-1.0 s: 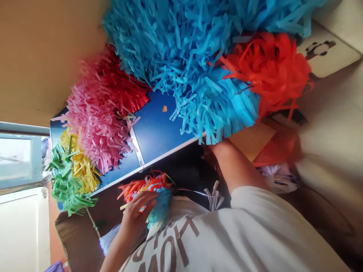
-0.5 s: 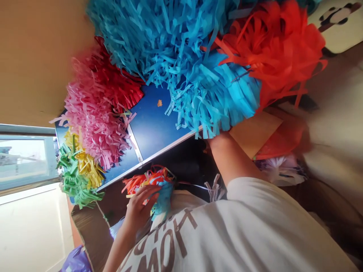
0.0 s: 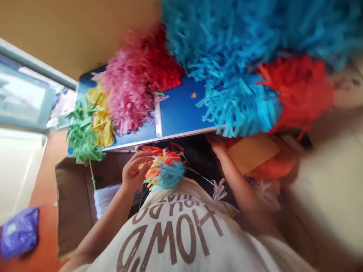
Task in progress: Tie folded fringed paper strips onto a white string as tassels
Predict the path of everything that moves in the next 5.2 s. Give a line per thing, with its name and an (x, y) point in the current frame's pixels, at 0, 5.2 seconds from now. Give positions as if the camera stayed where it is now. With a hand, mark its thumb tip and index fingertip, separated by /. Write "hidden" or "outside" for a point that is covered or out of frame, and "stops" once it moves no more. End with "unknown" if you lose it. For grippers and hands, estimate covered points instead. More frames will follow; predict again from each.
left hand: (152, 162)/(155, 161) (139, 141)/(142, 139)

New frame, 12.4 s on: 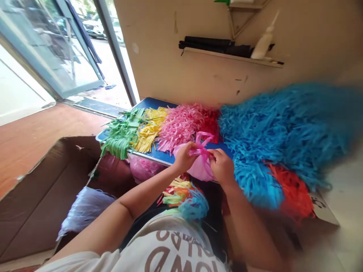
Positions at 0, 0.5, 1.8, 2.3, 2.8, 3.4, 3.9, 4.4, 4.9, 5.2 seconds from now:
pink translucent plastic bag: (201, 163) (194, 160) (196, 206) (197, 199) (198, 200) (191, 183) (190, 182) (191, 184) (191, 183) (194, 194)
left hand: (198, 152)/(196, 149) (178, 145)/(179, 143) (163, 195)/(184, 181) (179, 212)/(201, 195) (179, 171)/(192, 163) (173, 179)/(185, 168) (172, 183)/(184, 172) (172, 184)/(186, 174) (170, 185)/(184, 174) (173, 190)/(188, 178)
right hand: (211, 155)/(207, 153) (209, 151)/(207, 152) (196, 200)/(198, 205) unknown

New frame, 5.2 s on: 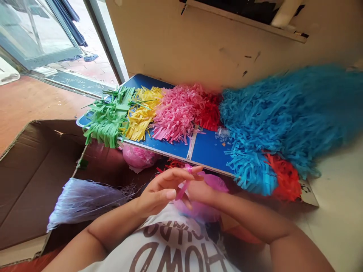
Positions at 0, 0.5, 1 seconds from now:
pink translucent plastic bag: (202, 198) (201, 192) (200, 182)
left hand: (177, 193)/(194, 178) (175, 183)/(190, 170) (173, 181)/(189, 168)

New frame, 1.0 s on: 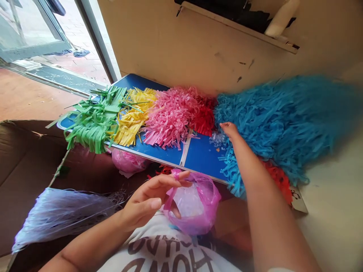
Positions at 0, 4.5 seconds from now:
left hand: (160, 203)/(179, 186) (205, 222)/(211, 216)

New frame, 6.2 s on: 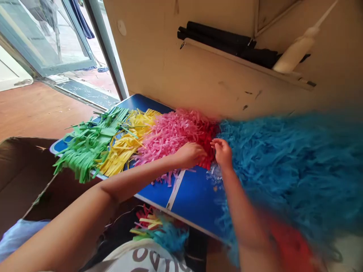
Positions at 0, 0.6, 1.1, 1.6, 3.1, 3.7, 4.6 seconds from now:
bunch of red fringed paper strips: (206, 147) (206, 147) (206, 147) (205, 147) (204, 142) (206, 127) (173, 195)
left hand: (205, 157)/(206, 158) (207, 142)/(202, 141) (213, 140)/(209, 138) (207, 137)/(207, 140) unknown
right hand: (216, 145)/(212, 141) (215, 140)/(214, 140) (218, 139)/(217, 137) (217, 139)/(214, 139) (212, 137)/(211, 133) (203, 135)/(203, 135) (195, 182)/(183, 170)

